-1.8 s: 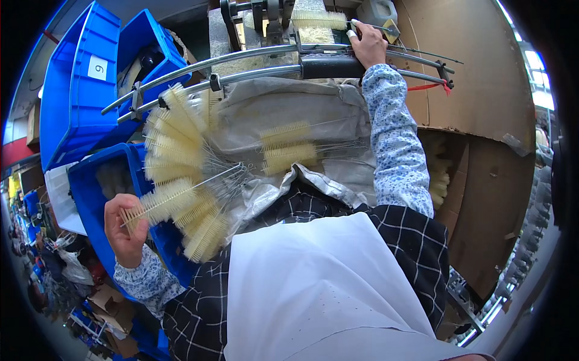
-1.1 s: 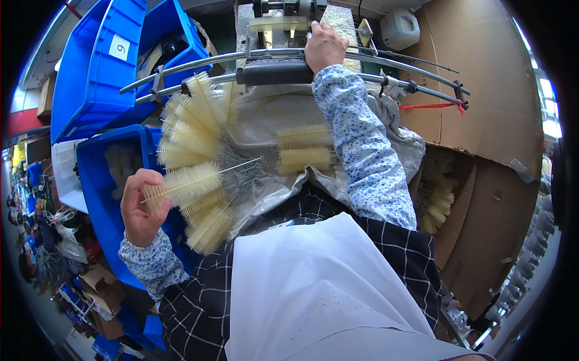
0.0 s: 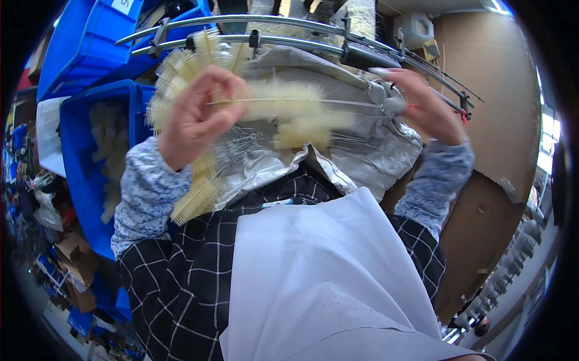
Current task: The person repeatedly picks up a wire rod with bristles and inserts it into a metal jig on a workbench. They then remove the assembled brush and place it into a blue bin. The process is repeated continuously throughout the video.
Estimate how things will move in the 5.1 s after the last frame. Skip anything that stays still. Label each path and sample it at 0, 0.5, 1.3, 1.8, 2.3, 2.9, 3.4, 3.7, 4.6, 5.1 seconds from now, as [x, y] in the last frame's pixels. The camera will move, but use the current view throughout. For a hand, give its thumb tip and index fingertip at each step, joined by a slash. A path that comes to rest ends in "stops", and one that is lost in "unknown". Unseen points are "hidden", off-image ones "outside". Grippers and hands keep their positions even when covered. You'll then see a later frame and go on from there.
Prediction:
sliding metal jig with black grip: [369, 60] [369, 60] [369, 60] [367, 62] [312, 45] [368, 62] [375, 63] stops
yellow bristle wire brush: [326, 120] [309, 133] [309, 133] [309, 133] [309, 133] [309, 133] [309, 133] hidden hidden hidden
yellow bristle wire brush: [280, 99] [381, 31] [371, 18] [369, 17] outside [370, 16] [402, 39] hidden hidden hidden
yellow bristle wire brush: hidden hidden [192, 141] [165, 141] [166, 140] [164, 139] [211, 118] [279, 118] [369, 19] [375, 19]
left hand: [240, 112]/[240, 90] [177, 179]/[168, 159] [165, 159]/[160, 135] [114, 170]/[107, 151] [118, 171]/[109, 152] [114, 169]/[107, 149] [149, 130]/[157, 99] [269, 129]/[274, 101] [168, 162]/[161, 150] [160, 142]/[154, 133]
right hand: [392, 102]/[382, 75] [396, 45]/[393, 33] [386, 29]/[380, 14] [394, 39]/[400, 29] [349, 22]/[353, 14] [395, 37]/[398, 28] [436, 70]/[432, 61] [297, 130]/[285, 105] [382, 30]/[375, 15] [398, 41]/[408, 31]

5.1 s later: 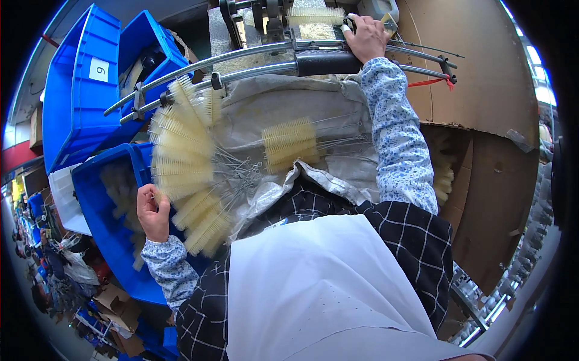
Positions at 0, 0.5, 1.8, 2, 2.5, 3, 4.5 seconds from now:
sliding metal jig with black grip: [328, 63] [290, 65] [328, 63] [328, 63] [328, 63] [328, 63] [303, 65]
yellow bristle wire brush: [318, 16] [282, 17] [312, 107] hidden hidden hidden hidden
yellow bristle wire brush: [184, 188] [161, 201] [234, 143] [255, 139] [312, 21] [311, 23] [293, 17]
yellow bristle wire brush: hidden hidden hidden hidden [202, 197] [178, 196] [174, 192]
left hand: [165, 196]/[158, 190] [133, 223]/[124, 213] [198, 152]/[190, 126] [243, 151]/[232, 123] [195, 209]/[190, 191] [159, 219]/[149, 206] [153, 218]/[143, 203]
right hand: [348, 28]/[354, 14] [315, 27]/[318, 20] [369, 88]/[354, 75] [274, 148]/[258, 132] [329, 28]/[319, 18] [326, 27]/[317, 19] [326, 28]/[328, 18]

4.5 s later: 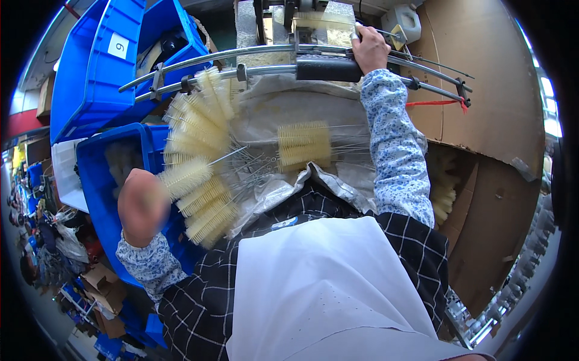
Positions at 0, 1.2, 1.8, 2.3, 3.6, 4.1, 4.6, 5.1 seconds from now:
sliding metal jig with black grip: [328, 69] [355, 72] [355, 72] [355, 72] [331, 71] [278, 69] [353, 71] [353, 71]
yellow bristle wire brush: [324, 21] [364, 28] hidden hidden hidden hidden hidden hidden
yellow bristle wire brush: [186, 177] [220, 163] [319, 55] [342, 27] [328, 21] [284, 19] [351, 24] [327, 109]
yellow bristle wire brush: hidden hidden hidden [209, 199] [189, 182] [199, 175] [192, 167] [313, 139]
left hand: [161, 201]/[153, 184] [181, 184]/[173, 168] [212, 177]/[205, 153] [200, 216]/[195, 192] [158, 196]/[148, 179] [165, 188]/[155, 172] [151, 178]/[139, 158] [273, 135]/[277, 114]
right hand: [354, 37]/[357, 27] [405, 42]/[398, 36] [339, 66]/[332, 55] [356, 34]/[352, 26] [357, 37]/[358, 28] [314, 33]/[317, 23] [385, 33]/[385, 24] [376, 112]/[365, 92]

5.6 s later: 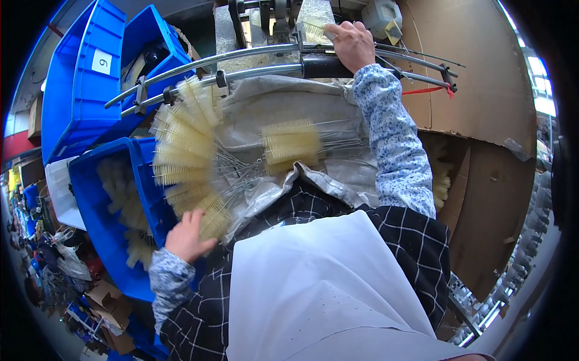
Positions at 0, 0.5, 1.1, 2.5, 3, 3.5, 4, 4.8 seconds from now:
yellow bristle wire brush: [320, 31] [312, 21] [321, 21] [332, 17] [318, 56] [299, 114] stops
yellow bristle wire brush: hidden [211, 221] [167, 213] [185, 190] [271, 128] [318, 26] [318, 26] [326, 21]
yellow bristle wire brush: hidden hidden hidden hidden hidden [189, 178] [194, 178] [165, 203]
left hand: [212, 240]/[203, 212] [204, 238]/[198, 211] [151, 231]/[136, 212] [145, 206]/[133, 184] [237, 143]/[224, 121] [178, 188]/[169, 172] [175, 190]/[173, 177] [131, 232]/[117, 223]
right hand: [334, 35]/[325, 27] [322, 29]/[315, 19] [349, 33]/[352, 20] [366, 22]/[365, 17] [305, 130]/[292, 113] [337, 34]/[330, 23] [333, 32]/[328, 24] [353, 32]/[358, 18]

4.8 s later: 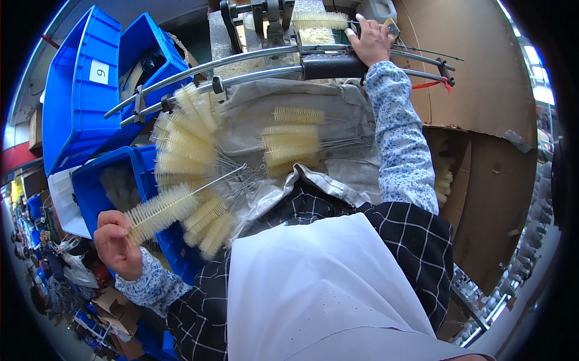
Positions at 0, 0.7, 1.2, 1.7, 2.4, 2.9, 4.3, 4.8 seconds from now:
sliding metal jig with black grip: [334, 68] [263, 75] [311, 67] [326, 68] [326, 68] [326, 68] [277, 72] [330, 67]
yellow bristle wire brush: [322, 21] [257, 25] [303, 20] [343, 25] hidden hidden hidden hidden
yellow bristle wire brush: [166, 208] [170, 220] [170, 207] [197, 157] [313, 26] [309, 22] [270, 23] [327, 20]
yellow bristle wire brush: hidden hidden hidden hidden [184, 171] [179, 177] [175, 174] [187, 150]
left hand: [134, 238]/[120, 229] [133, 245]/[115, 237] [131, 234]/[113, 220] [151, 171]/[143, 145] [177, 174]/[170, 160] [161, 187]/[157, 172] [138, 191]/[119, 162] [134, 158]/[126, 130]
right hand: [350, 31]/[354, 16] [290, 34]/[292, 25] [336, 30]/[336, 23] [386, 42]/[379, 35] [330, 33]/[321, 22] [323, 26]/[308, 18] [309, 33]/[311, 24] [368, 25]/[365, 20]

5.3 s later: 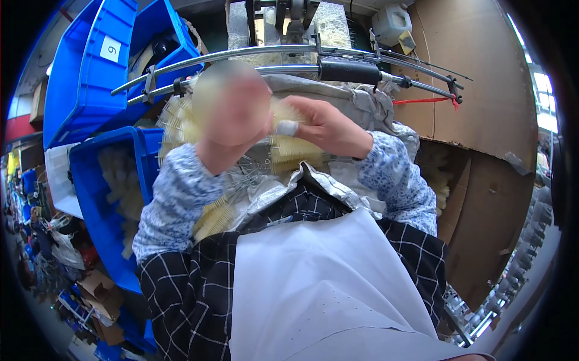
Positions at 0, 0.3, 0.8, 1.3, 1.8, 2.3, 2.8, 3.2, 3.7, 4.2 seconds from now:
sliding metal jig with black grip: [349, 72] [349, 72] [349, 72] [349, 72] [333, 71] [274, 69] [347, 72] stops
yellow bristle wire brush: [279, 117] [336, 33] [333, 31] [334, 23] [326, 23] [276, 20] [342, 25] [350, 67] [307, 127] [307, 127]
yellow bristle wire brush: hidden hidden [195, 155] [194, 152] [183, 156] [187, 154] [182, 135] [228, 120] [338, 32] [334, 29]
left hand: [263, 115]/[261, 87] [194, 140]/[189, 120] [176, 165]/[177, 140] [162, 174]/[158, 143] [153, 176]/[146, 146] [157, 176]/[150, 145] [136, 161]/[126, 130] [183, 123]/[184, 84] [182, 133]/[177, 110] [168, 146]/[166, 133]
right hand: [296, 119]/[283, 96] [351, 41]/[344, 31] [346, 38]/[339, 28] [344, 32]/[343, 17] [357, 40]/[359, 29] [312, 33]/[312, 27] [380, 33]/[380, 26] [390, 74]/[381, 62] [357, 45]/[350, 33] [350, 38]/[345, 28]

